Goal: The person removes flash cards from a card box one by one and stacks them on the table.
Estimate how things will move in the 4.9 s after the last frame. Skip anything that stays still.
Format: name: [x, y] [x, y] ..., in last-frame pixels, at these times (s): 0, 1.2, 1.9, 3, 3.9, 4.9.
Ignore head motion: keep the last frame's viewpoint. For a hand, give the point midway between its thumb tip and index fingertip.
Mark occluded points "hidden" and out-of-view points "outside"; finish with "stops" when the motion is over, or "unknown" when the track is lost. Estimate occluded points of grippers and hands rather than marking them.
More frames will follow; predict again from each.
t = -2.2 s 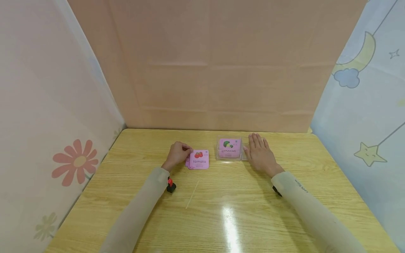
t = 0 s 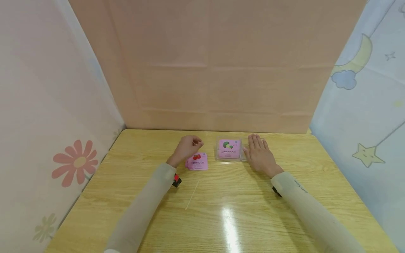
left hand: [205, 144] [222, 141] [229, 142] [233, 146] stops

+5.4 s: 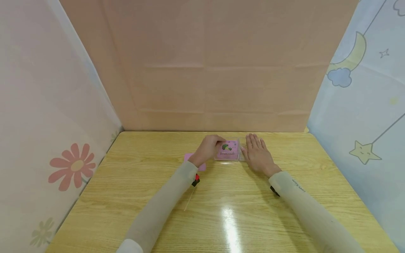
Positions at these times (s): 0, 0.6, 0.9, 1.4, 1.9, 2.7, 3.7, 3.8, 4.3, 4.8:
pink broccoli flash card: [228, 149] [227, 150] [227, 150] [227, 149] [227, 147] [223, 141] [211, 143] [210, 143] [204, 147] [200, 154]
left hand: [228, 144] [225, 143] [225, 144] [225, 144] [224, 141] [219, 135] [206, 137] [205, 137] [199, 140] [196, 146]

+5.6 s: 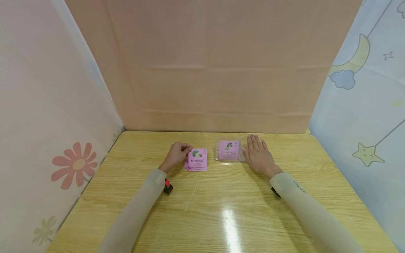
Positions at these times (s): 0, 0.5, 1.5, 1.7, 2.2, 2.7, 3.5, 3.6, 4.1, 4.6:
left hand: [194, 150] [193, 152] [193, 154] [194, 154] [194, 152] [197, 150] [206, 145] [207, 145] [214, 142] [220, 144]

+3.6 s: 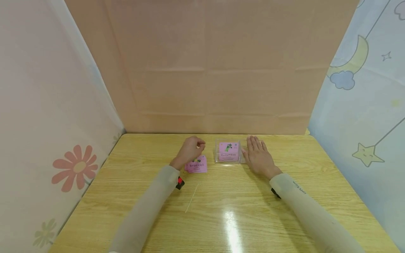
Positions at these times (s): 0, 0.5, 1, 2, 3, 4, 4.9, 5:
left hand: [208, 146] [214, 144] [221, 146] [227, 142] [229, 145] [232, 145] stops

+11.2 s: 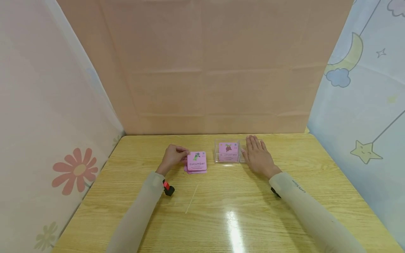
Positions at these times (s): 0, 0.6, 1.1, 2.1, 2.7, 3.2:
left hand: [191, 154] [191, 155] [191, 156] [190, 154] [199, 150] [209, 146]

